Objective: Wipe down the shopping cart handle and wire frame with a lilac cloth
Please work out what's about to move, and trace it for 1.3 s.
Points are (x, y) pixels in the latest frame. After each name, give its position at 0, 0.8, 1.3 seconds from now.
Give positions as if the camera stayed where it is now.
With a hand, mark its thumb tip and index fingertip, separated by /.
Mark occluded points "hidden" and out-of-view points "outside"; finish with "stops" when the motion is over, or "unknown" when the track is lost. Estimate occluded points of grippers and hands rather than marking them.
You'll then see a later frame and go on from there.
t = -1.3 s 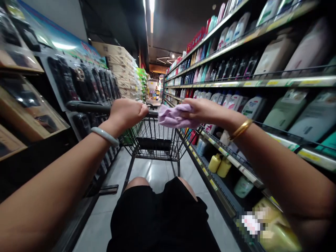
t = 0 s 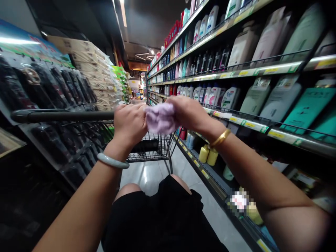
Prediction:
lilac cloth: (161, 118) (188, 105) (185, 105)
black wire shopping cart: (144, 140) (152, 135) (148, 138)
left hand: (149, 112)/(149, 115) (146, 112)/(146, 115) (132, 112)/(133, 112)
right hand: (175, 108)/(170, 104) (185, 109)/(185, 101) (187, 108)/(185, 96)

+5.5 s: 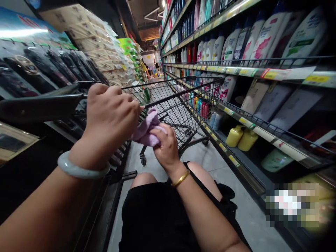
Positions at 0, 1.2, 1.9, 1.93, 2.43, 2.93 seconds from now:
lilac cloth: (149, 130) (154, 135) (158, 142) (157, 140) (161, 139) (160, 139)
black wire shopping cart: (163, 112) (163, 113) (165, 113) (164, 113) (163, 113) (154, 119)
left hand: (142, 106)/(130, 119) (138, 110)/(124, 119) (130, 107)/(117, 117) (130, 107)/(117, 116) (128, 107)/(113, 114) (128, 110)/(114, 117)
right hand: (159, 137)/(155, 131) (164, 142)/(159, 136) (165, 145)/(159, 140) (163, 144)/(157, 137) (168, 143)/(162, 135) (165, 141)/(161, 133)

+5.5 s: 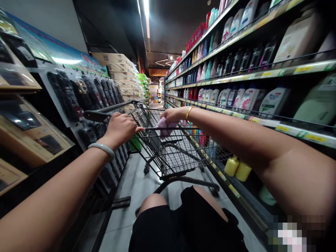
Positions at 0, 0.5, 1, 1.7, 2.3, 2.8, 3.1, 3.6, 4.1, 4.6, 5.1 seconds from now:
lilac cloth: (165, 127) (164, 128) (167, 129) (171, 130) (171, 135) (180, 124) (170, 133) (168, 133) (170, 135) (174, 137) (181, 144)
black wire shopping cart: (169, 143) (169, 143) (168, 146) (170, 147) (171, 147) (172, 146) (172, 145) (171, 144) (173, 137) (174, 129) (173, 135)
left hand: (142, 128)/(131, 133) (160, 127)/(155, 131) (157, 129)/(152, 132) (158, 128)/(153, 131) (158, 127)/(153, 130) (158, 127)/(153, 131) (157, 127)/(152, 130) (157, 127)/(154, 128) (163, 124)/(161, 131) (173, 123)/(173, 125) (181, 126)/(181, 125)

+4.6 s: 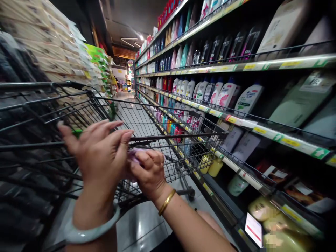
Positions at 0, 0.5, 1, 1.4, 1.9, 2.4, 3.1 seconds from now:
lilac cloth: (134, 157) (148, 168) (158, 166) (157, 169) (164, 162) (174, 153) (169, 159)
black wire shopping cart: (131, 147) (129, 157) (140, 156) (145, 154) stops
left hand: (127, 136)/(129, 138) (146, 139)/(146, 135) (162, 138)/(161, 137) (165, 138)/(158, 138) (165, 138)/(158, 139) unknown
right hand: (129, 166)/(124, 164) (151, 162)/(144, 159) (163, 160)/(158, 157) (160, 162)/(157, 161) (165, 158)/(162, 156) (171, 154)/(169, 150) (167, 161)/(163, 159)

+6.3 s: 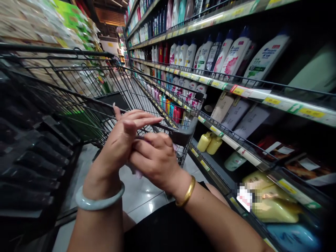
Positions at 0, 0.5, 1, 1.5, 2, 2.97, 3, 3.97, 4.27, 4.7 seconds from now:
lilac cloth: (138, 167) (142, 157) (169, 145) (179, 131) (180, 117) (154, 142) (158, 139) (188, 119) (174, 124) (173, 127)
black wire shopping cart: (118, 109) (129, 105) (136, 111) (141, 108) (148, 105) (128, 108) (129, 108) (135, 117) (144, 120) (138, 117)
left hand: (133, 121)/(162, 121) (115, 116)/(152, 123) (167, 132)/(169, 142) (159, 130)/(175, 118) (153, 134)/(161, 110) (144, 132)/(144, 127) (141, 133)/(143, 128) (147, 129)/(139, 128) (150, 130)/(137, 144) (149, 130)/(135, 140)
right hand: (128, 157)/(126, 154) (134, 162)/(132, 162) (159, 141)/(160, 133) (173, 131)/(181, 122) (176, 119)/(181, 112) (162, 135)/(166, 123) (163, 134)/(166, 123) (179, 122)/(185, 117) (169, 127)/(175, 121) (168, 129)/(174, 121)

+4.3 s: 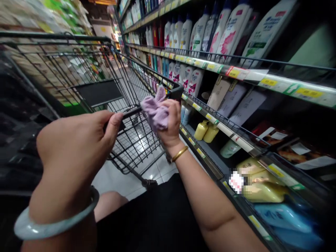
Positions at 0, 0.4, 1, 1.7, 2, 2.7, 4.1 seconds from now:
lilac cloth: (156, 110) (156, 113) (151, 116) (135, 127) (133, 130) (168, 113) (121, 117)
black wire shopping cart: (118, 105) (117, 103) (124, 99) (130, 97) (128, 97) (130, 101) (111, 119)
left hand: (122, 115)/(115, 130) (130, 116)/(117, 126) (141, 107)/(128, 116) (141, 108)/(125, 112) (141, 112)/(124, 114) (139, 121)/(119, 122) (103, 149)/(73, 155)
right hand: (152, 114)/(157, 107) (151, 115)/(156, 107) (147, 118)/(151, 111) (138, 126)/(135, 121) (137, 126)/(135, 121) (165, 110)/(166, 106) (128, 109)/(130, 105)

